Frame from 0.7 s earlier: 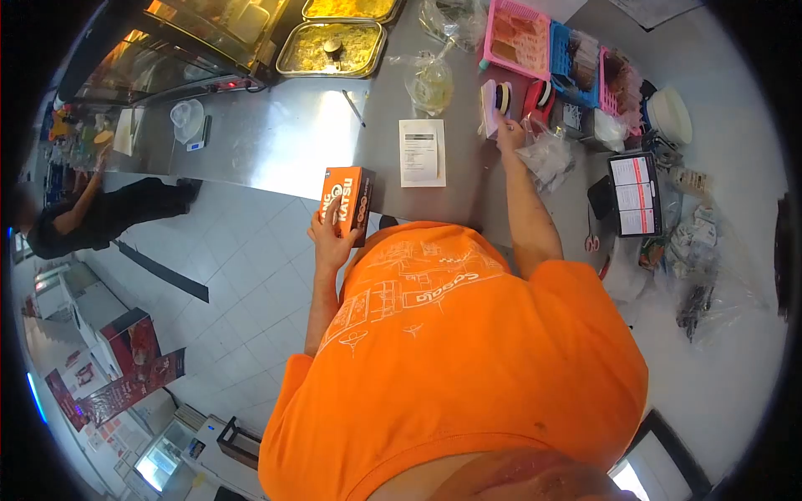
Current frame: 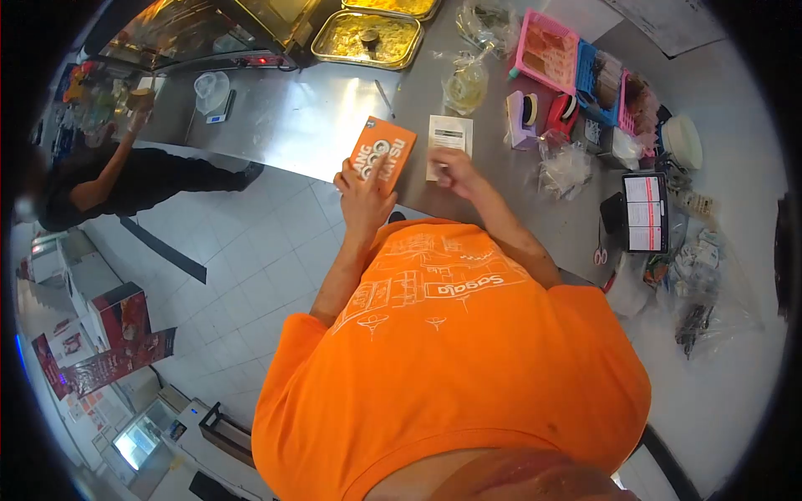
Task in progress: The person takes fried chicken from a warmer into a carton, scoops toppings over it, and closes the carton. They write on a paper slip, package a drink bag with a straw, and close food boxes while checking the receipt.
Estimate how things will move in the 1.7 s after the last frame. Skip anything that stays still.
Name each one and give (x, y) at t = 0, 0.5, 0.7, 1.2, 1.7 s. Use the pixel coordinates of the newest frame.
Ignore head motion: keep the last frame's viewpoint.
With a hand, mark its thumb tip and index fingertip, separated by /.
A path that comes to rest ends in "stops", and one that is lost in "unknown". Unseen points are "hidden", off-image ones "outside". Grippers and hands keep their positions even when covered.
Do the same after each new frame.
orange katsu carton: (381, 155) (382, 164) (399, 166) (412, 194) (442, 184)
white paper receipt: (450, 147) (450, 147) (450, 146) (412, 156) (440, 145)
left hand: (390, 195)/(385, 158) (400, 186)/(377, 162) (403, 181)/(383, 158) (408, 158)/(403, 152) (411, 140)/(403, 139)
right hand: (432, 150)/(430, 160) (433, 164)/(455, 139) (429, 161)/(460, 130) (416, 167)/(439, 135) (470, 148)/(480, 145)

